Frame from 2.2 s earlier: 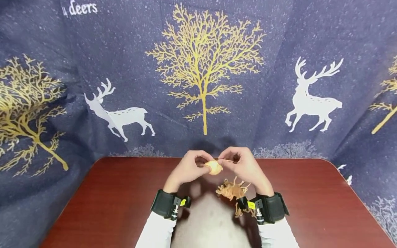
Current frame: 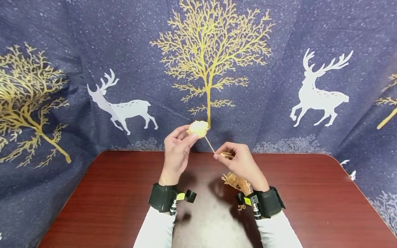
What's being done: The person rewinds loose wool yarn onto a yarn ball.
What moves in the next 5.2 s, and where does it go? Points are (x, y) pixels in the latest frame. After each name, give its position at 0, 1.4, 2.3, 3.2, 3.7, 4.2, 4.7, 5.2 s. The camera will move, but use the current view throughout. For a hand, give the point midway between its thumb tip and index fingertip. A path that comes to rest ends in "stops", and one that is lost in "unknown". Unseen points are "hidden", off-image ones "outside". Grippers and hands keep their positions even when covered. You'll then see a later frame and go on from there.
pale yellow yarn ball: (198, 129) (206, 135) (212, 163) (219, 173) (214, 144) (207, 141) (219, 175) (213, 140)
tangle of loose tan yarn: (236, 183) (235, 187) (235, 189) (237, 190) (238, 189) (238, 192) stops
left hand: (194, 131) (202, 137) (210, 160) (217, 172) (208, 144) (205, 142) (218, 172) (206, 141)
right hand: (215, 157) (216, 154) (218, 154) (223, 152) (222, 153) (216, 158) (226, 154) (217, 158)

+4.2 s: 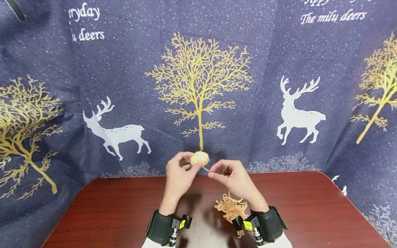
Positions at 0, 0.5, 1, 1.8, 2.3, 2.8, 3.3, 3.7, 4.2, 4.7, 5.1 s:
pale yellow yarn ball: (200, 158) (213, 192) (205, 157) (213, 190) (205, 157) (209, 179) (208, 167) (209, 160) (203, 157) (197, 155) (200, 159)
left hand: (198, 160) (211, 189) (199, 159) (209, 187) (200, 159) (206, 177) (203, 167) (205, 158) (202, 157) (196, 154) (198, 156)
right hand: (208, 175) (219, 171) (210, 175) (216, 172) (209, 175) (212, 174) (214, 171) (214, 169) (209, 173) stops

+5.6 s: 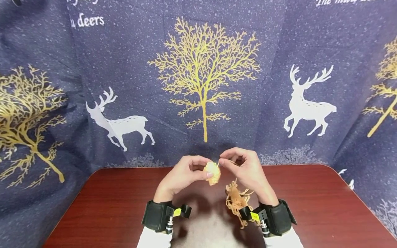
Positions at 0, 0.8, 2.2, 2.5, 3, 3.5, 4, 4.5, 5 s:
pale yellow yarn ball: (212, 173) (207, 148) (212, 153) (208, 150) (215, 175) (212, 159) (201, 144) (210, 160) (218, 181)
left hand: (213, 171) (204, 148) (208, 152) (207, 150) (215, 174) (207, 157) (198, 145) (210, 160) (216, 180)
right hand: (220, 161) (212, 165) (217, 161) (211, 166) (221, 162) (218, 159) (210, 169) (219, 165) (231, 153)

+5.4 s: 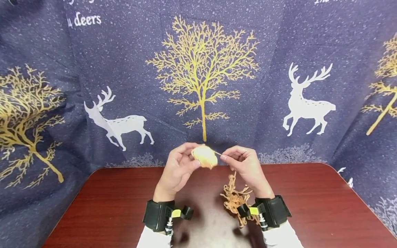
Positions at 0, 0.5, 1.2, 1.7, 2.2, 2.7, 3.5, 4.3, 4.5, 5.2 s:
pale yellow yarn ball: (205, 156) (191, 140) (204, 168) (208, 193) (204, 160) (193, 140) (207, 173) (204, 186) (200, 167) (188, 140)
left hand: (200, 156) (188, 141) (204, 170) (206, 191) (199, 160) (189, 143) (205, 174) (201, 184) (195, 165) (184, 142)
right hand: (222, 158) (211, 174) (234, 156) (247, 142) (224, 153) (207, 175) (225, 158) (235, 155) (228, 158) (212, 178)

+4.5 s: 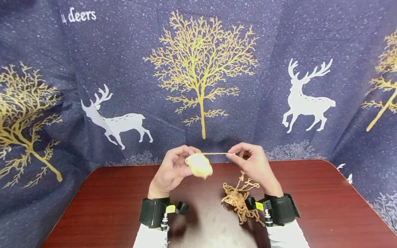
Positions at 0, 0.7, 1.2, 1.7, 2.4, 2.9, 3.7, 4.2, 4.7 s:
pale yellow yarn ball: (199, 165) (187, 138) (197, 159) (209, 182) (202, 148) (195, 142) (213, 184) (214, 164) (197, 140)
left hand: (194, 164) (183, 141) (196, 161) (207, 182) (198, 148) (193, 143) (212, 185) (211, 166) (192, 143)
right hand: (228, 156) (211, 176) (226, 163) (251, 142) (220, 161) (213, 171) (241, 143) (228, 150) (215, 166)

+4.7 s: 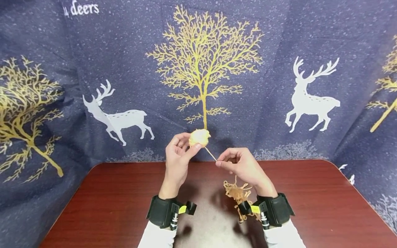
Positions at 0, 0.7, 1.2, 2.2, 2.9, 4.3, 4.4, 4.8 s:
pale yellow yarn ball: (199, 138) (203, 150) (213, 173) (204, 145) (199, 140) (210, 150) (206, 143) (200, 138)
tangle of loose tan yarn: (238, 194) (239, 192) (243, 184) (237, 190) stops
left hand: (195, 141) (204, 151) (212, 174) (200, 149) (197, 141) (208, 154) (202, 148) (198, 142)
right hand: (217, 164) (218, 163) (231, 150) (226, 151) (215, 168) (224, 153) (221, 156) (215, 163)

